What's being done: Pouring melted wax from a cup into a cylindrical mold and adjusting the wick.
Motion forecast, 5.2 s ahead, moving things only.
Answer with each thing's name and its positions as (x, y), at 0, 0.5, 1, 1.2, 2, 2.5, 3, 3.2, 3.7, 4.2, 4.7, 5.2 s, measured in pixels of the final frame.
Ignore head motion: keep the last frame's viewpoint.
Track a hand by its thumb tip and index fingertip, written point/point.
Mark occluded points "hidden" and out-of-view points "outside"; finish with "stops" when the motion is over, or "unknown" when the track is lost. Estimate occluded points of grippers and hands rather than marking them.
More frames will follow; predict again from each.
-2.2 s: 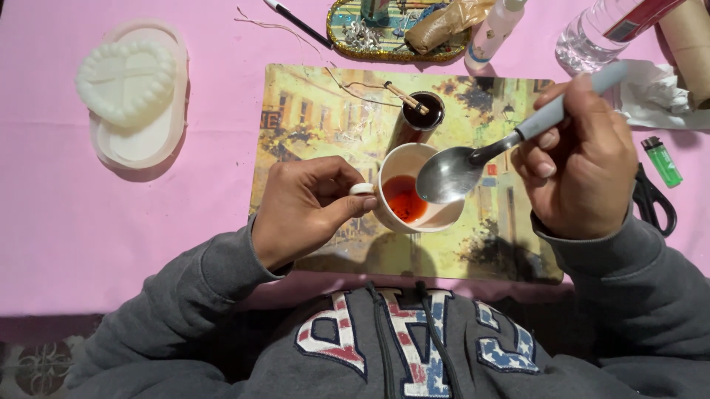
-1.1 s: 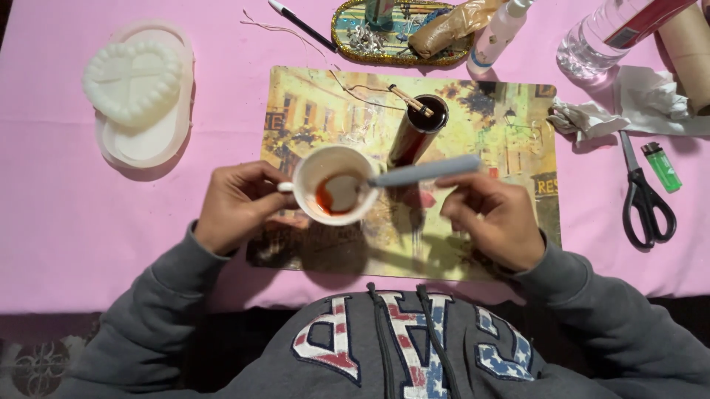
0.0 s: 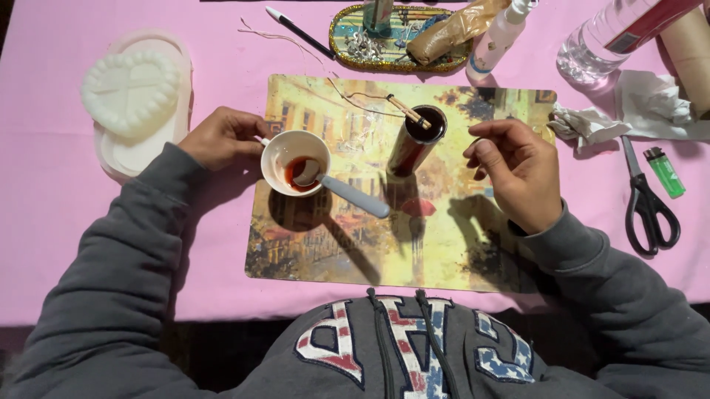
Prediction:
white cup with handle: (296, 163) (306, 138) (304, 138) (304, 137) (303, 135) (303, 135) (303, 134) (303, 134) (303, 133) (305, 133) (311, 131) (314, 131)
wooden stick wick holder: (408, 111) (408, 111) (405, 106) (405, 105) (400, 105) (408, 106) (426, 116) (427, 118) (430, 97) stops
left hand: (266, 150)/(274, 145) (286, 110)/(296, 104) (285, 114)/(300, 103) (285, 113)/(299, 101) (286, 111)/(298, 99) (285, 112)/(297, 100) (285, 111)/(299, 98) (286, 111)/(299, 99) (288, 112)/(299, 99) (286, 110)/(298, 99) (293, 108)/(306, 98) (296, 105)/(305, 99)
right hand: (481, 144)/(474, 133) (425, 54)/(403, 42) (378, 66)/(355, 84) (380, 70)/(358, 85) (401, 75)/(386, 78) (416, 68)/(410, 67) (433, 69)/(426, 64) (433, 67)/(420, 65) (456, 47)/(427, 30) (485, 73)/(470, 60) (486, 72)/(465, 76) (488, 76)/(463, 83)

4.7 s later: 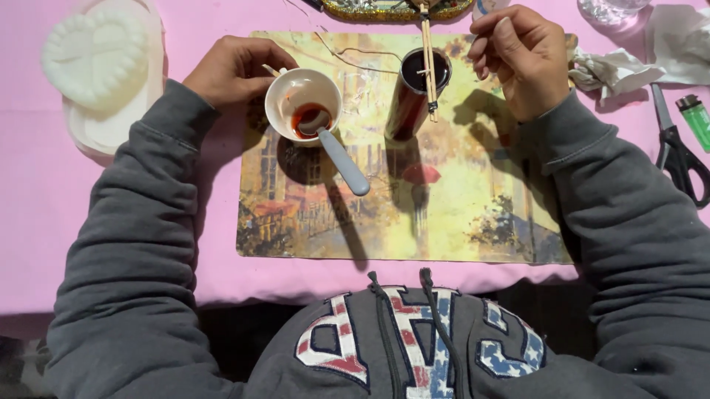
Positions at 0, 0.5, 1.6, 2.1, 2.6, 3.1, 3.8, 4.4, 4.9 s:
white cup with handle: (303, 105) (307, 105) (298, 79) stops
left hand: (280, 81)/(294, 68) (285, 77)/(294, 68) (273, 54)/(281, 47) (273, 54)/(281, 45) (276, 56)/(284, 43) stops
right hand: (504, 22)/(478, 28) (507, 27)/(476, 37) (501, 28)/(473, 40) (501, 27)/(473, 39) (500, 27)/(473, 39) (499, 27)/(472, 39) (500, 28)/(472, 39) (495, 33)/(471, 40) (422, 138)/(426, 42)

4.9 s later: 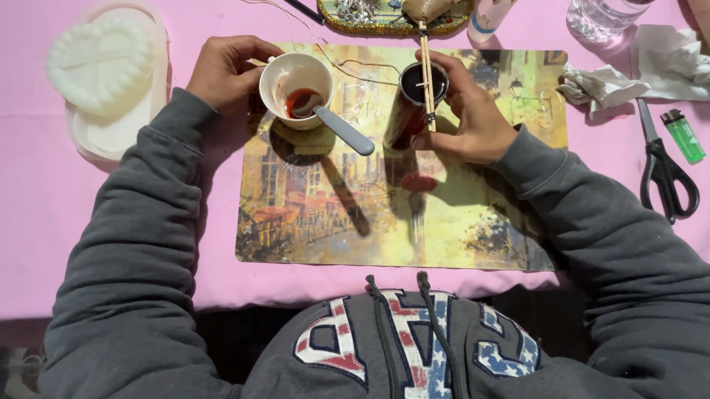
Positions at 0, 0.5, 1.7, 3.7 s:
white cup with handle: (296, 90) (296, 91) (299, 93) (314, 109)
clear cylindrical candle mold: (415, 104) (416, 107) (422, 102) (466, 31)
right hand: (417, 147)/(420, 56) (416, 147)/(410, 80) (418, 134)/(422, 76) (519, 3)/(516, 0)

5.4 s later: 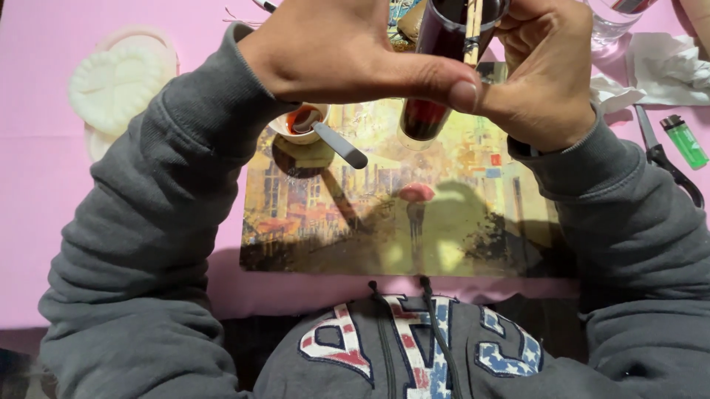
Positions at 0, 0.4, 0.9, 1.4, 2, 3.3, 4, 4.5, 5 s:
clear cylindrical candle mold: (442, 61) (442, 63) (444, 63) (444, 62) (442, 64) (415, 123) (403, 131) stops
wooden stick wick holder: (474, 24) (470, 21) (473, 21) (471, 19) (462, 26) (422, 105) (419, 103) stops
left hand: (456, 96)/(467, 10) (463, 90)/(468, 28) (475, 79)/(476, 21) (471, 82)/(477, 23) (466, 94)/(461, 44) (412, 173)/(422, 31) (412, 182)/(419, 21) (412, 180)/(422, 23) (400, 164)/(420, 39)
right hand: (438, 93)/(447, 15) (428, 89)/(446, 37) (430, 90)/(451, 32) (432, 89)/(452, 38) (426, 88)/(440, 30) (412, 154)/(424, 113) (436, 154)/(468, 97) (428, 161)/(411, 147) (431, 162)/(409, 147)

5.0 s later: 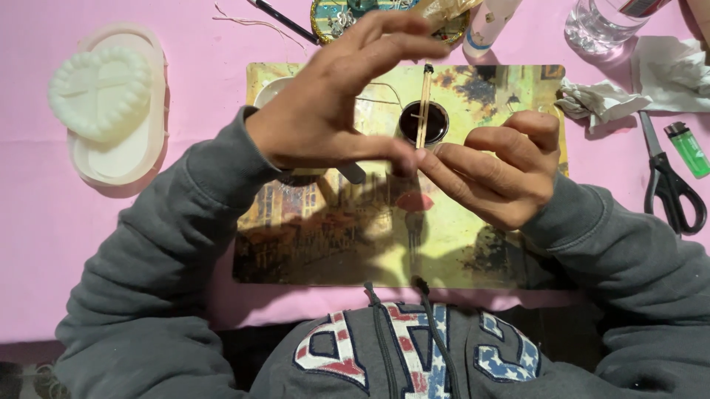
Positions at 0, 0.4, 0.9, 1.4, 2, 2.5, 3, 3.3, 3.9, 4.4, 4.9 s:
left hand: (408, 169)/(431, 51) (403, 113)/(413, 106) (409, 121)/(420, 106) (408, 117)/(424, 102) (409, 109)/(421, 96) (407, 109)/(418, 99) (408, 110)/(418, 98) (409, 111)/(418, 102) (400, 128)/(409, 78) (390, 171)/(426, 81) (384, 154)/(409, 61)
right hand: (438, 169)/(417, 153) (442, 158)/(422, 152) (435, 162)/(423, 152) (433, 157)/(423, 157) (431, 160)/(421, 159) (434, 161)/(424, 158) (428, 162)/(426, 156) (457, 155)/(445, 149) (482, 103)/(467, 84) (435, 158)/(413, 96) (429, 157)/(413, 104)

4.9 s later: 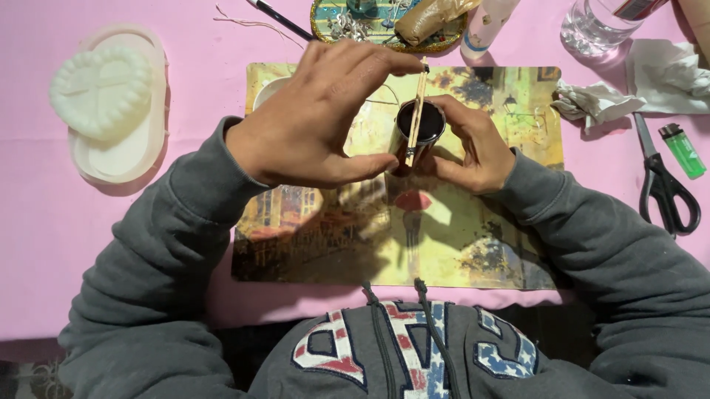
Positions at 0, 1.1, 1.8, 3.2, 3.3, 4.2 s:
left hand: (385, 158)/(411, 66) (417, 183)/(434, 89) (410, 184)/(431, 64) (409, 150)/(422, 62) stops
right hand: (430, 161)/(413, 108) (415, 170)/(408, 124) (445, 153)/(429, 103) (450, 212)/(500, 121) (456, 194)/(498, 106) (493, 169)/(492, 128)

